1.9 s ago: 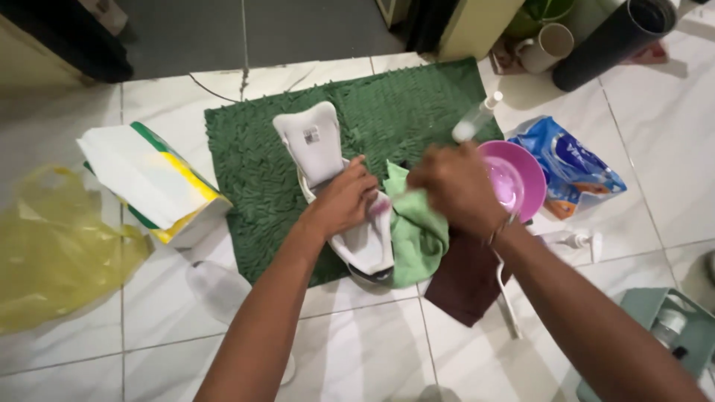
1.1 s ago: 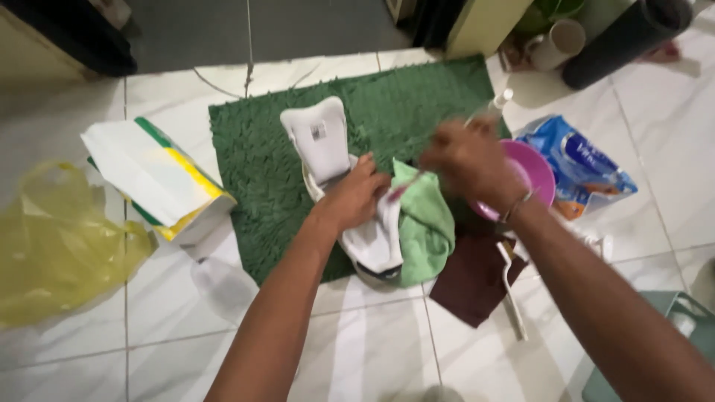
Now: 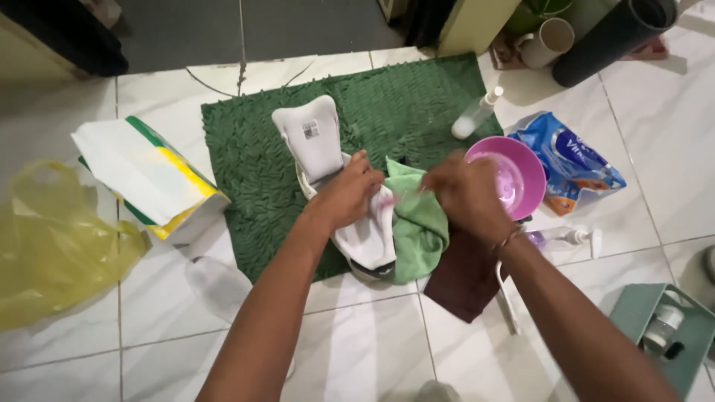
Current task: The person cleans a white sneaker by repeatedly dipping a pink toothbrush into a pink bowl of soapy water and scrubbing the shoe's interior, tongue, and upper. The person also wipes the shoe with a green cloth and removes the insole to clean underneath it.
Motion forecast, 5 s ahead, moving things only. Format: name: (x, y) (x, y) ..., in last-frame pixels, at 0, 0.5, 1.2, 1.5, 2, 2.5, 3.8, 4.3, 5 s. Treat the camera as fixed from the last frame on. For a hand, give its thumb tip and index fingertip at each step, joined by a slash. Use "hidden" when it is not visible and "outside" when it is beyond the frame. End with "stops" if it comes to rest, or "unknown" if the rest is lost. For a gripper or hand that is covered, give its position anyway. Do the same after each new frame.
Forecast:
white sneaker with black stripes: (340, 195) (343, 196) (347, 194) (345, 194) (348, 194) (341, 196) (366, 168) (362, 172) (357, 182)
pink toothbrush: (408, 195) (403, 184) (398, 234) (400, 235) (404, 242) (504, 202) (402, 229) stops
left hand: (376, 190)/(381, 187) (379, 192)/(385, 186) (378, 189)/(386, 182) (379, 186)/(385, 187) (382, 186)/(386, 184) (370, 193)/(384, 190) (391, 183)/(395, 175) (383, 183)/(384, 173) (353, 178)/(362, 175)
right hand: (433, 200)/(416, 199) (421, 176)/(411, 180) (422, 201)/(412, 202) (423, 218)/(418, 220) (437, 221)/(421, 218) (523, 210)/(520, 207) (424, 240)/(414, 233) (418, 244)/(411, 237) (417, 238)/(411, 229)

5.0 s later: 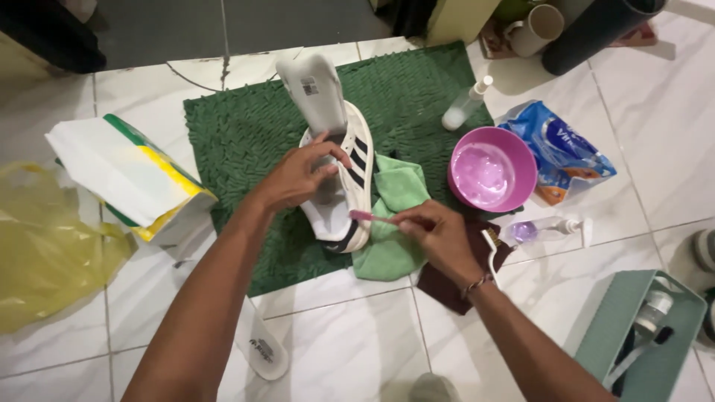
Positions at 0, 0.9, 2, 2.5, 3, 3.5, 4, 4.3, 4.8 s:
pink toothbrush: (382, 220) (375, 219) (385, 170) (389, 175) (373, 187) (377, 162) (372, 169) (372, 172) (380, 181)
left hand: (334, 169)/(343, 166) (332, 167)/(342, 164) (356, 172)/(357, 167) (358, 173)/(359, 167) (343, 180)/(347, 169) (343, 182)/(349, 171) (348, 184)/(352, 174) (356, 181)/(356, 172) (360, 181)/(360, 172)
right hand: (401, 227)/(395, 219) (395, 211)/(386, 204) (420, 164)/(404, 162) (432, 166)/(408, 163) (399, 173)/(387, 170) (407, 147)/(394, 148) (406, 158)/(387, 156) (402, 170)/(394, 169) (421, 180)/(395, 176)

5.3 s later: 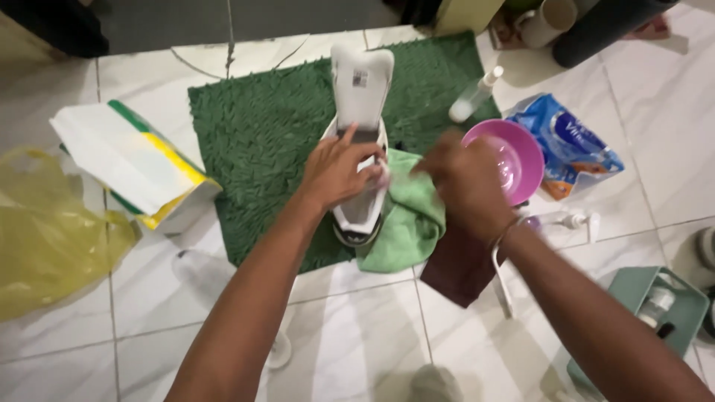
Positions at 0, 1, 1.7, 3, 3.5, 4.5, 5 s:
white sneaker with black stripes: (359, 165) (355, 165) (354, 164) (358, 155) (360, 162) (355, 122) (345, 122)
pink toothbrush: (402, 176) (378, 236) (386, 224) (514, 181) (502, 199) (403, 174) (397, 161)
left hand: (378, 175)/(382, 161) (373, 170)/(376, 158) (352, 171)/(358, 160) (371, 115)/(343, 98) (362, 116)/(345, 96) (349, 79)/(316, 14) (323, 84)/(319, 69)
right hand: (436, 178)/(417, 172) (394, 252)/(393, 246) (400, 240)/(397, 232) (523, 202)/(523, 196) (519, 221)/(520, 208) (434, 190)/(425, 182) (425, 170)/(411, 165)

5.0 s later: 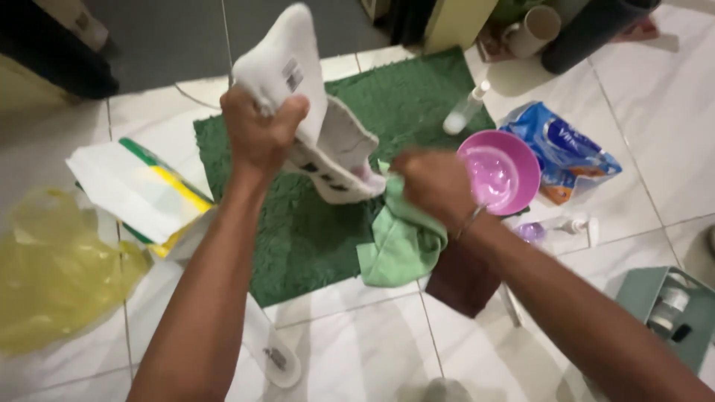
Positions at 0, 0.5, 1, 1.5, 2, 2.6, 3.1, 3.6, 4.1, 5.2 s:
white sneaker with black stripes: (322, 140) (321, 163) (315, 155) (318, 161) (314, 162) (311, 155) (314, 154) (330, 164) (328, 159) (326, 156)
pink toothbrush: (380, 173) (375, 191) (372, 193) (371, 192) (376, 168) (394, 202) (385, 168) (378, 180) (402, 186) (388, 203)
left hand: (298, 106)/(294, 92) (298, 92)/(297, 90) (295, 75)/(289, 77) (300, 80)/(295, 77) (295, 85)/(288, 82) (275, 85)/(269, 79) (274, 93)/(272, 92) (300, 97)/(294, 95) (295, 105)/(290, 100) (292, 92)/(290, 87)
right hand: (407, 180)/(394, 177) (408, 187)/(383, 187) (401, 189)/(377, 182) (401, 191)/(379, 187) (414, 188)/(407, 186) (430, 192)/(412, 184) (433, 172)/(412, 168) (411, 183)/(396, 181) (425, 185)/(424, 183) (419, 206)/(403, 203)

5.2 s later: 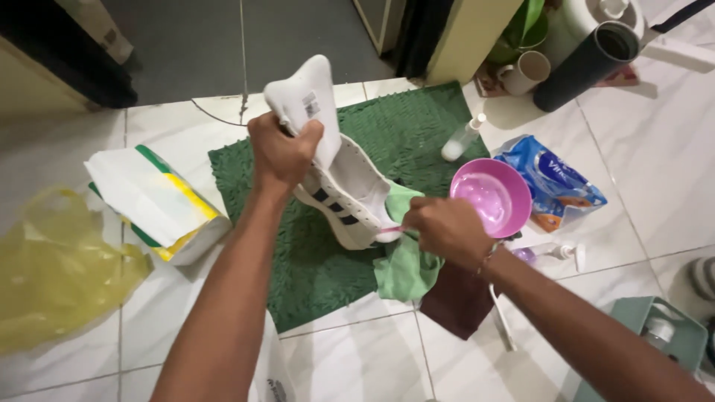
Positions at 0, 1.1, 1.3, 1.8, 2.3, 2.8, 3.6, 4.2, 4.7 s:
pink toothbrush: (394, 229) (418, 199) (401, 220) (398, 222) (403, 214) (400, 212) (398, 234) (421, 224) (413, 224)
left hand: (313, 121)/(311, 117) (316, 128)/(313, 122) (317, 124)/(314, 117) (316, 124)/(311, 118) (320, 125)/(314, 119) (323, 129)/(320, 121) (328, 130)/(324, 123) (322, 137)/(316, 132) (314, 138)/(311, 135)
right hand: (425, 233)/(408, 230) (455, 198)/(432, 196) (439, 220)/(416, 218) (435, 226)/(413, 223) (436, 215)/(413, 212) (435, 217)/(415, 211) (418, 236)/(410, 232) (442, 221)/(438, 219) (435, 220)/(440, 217)

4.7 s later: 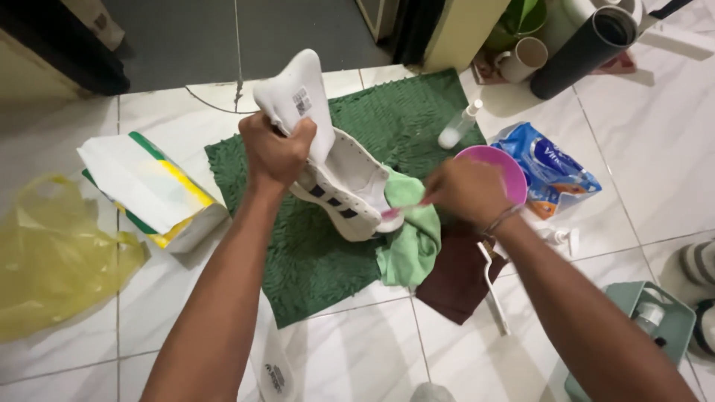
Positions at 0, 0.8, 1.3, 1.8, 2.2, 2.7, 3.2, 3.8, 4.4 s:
white sneaker with black stripes: (335, 176) (298, 154) (292, 210) (296, 215) (310, 193) (313, 196) (317, 197) (349, 218) (347, 202)
pink toothbrush: (407, 208) (508, 172) (491, 205) (490, 209) (403, 207) (350, 203) (351, 205) (363, 188) hidden
left hand: (305, 120)/(302, 117) (238, 120)/(234, 112) (222, 232)/(202, 228) (301, 191)/(277, 161) (297, 187)/(292, 188) (321, 193)/(303, 178) (323, 194)/(305, 170) (336, 197)/(321, 194) (318, 193)/(285, 172)
right hand: (429, 203)/(434, 201) (524, 183)/(520, 176) (498, 219)/(498, 207) (491, 227)/(491, 217) (428, 233)/(426, 218) (380, 223)/(369, 210) (373, 230)/(370, 219) (374, 212)/(374, 205) (366, 207)/(366, 202)

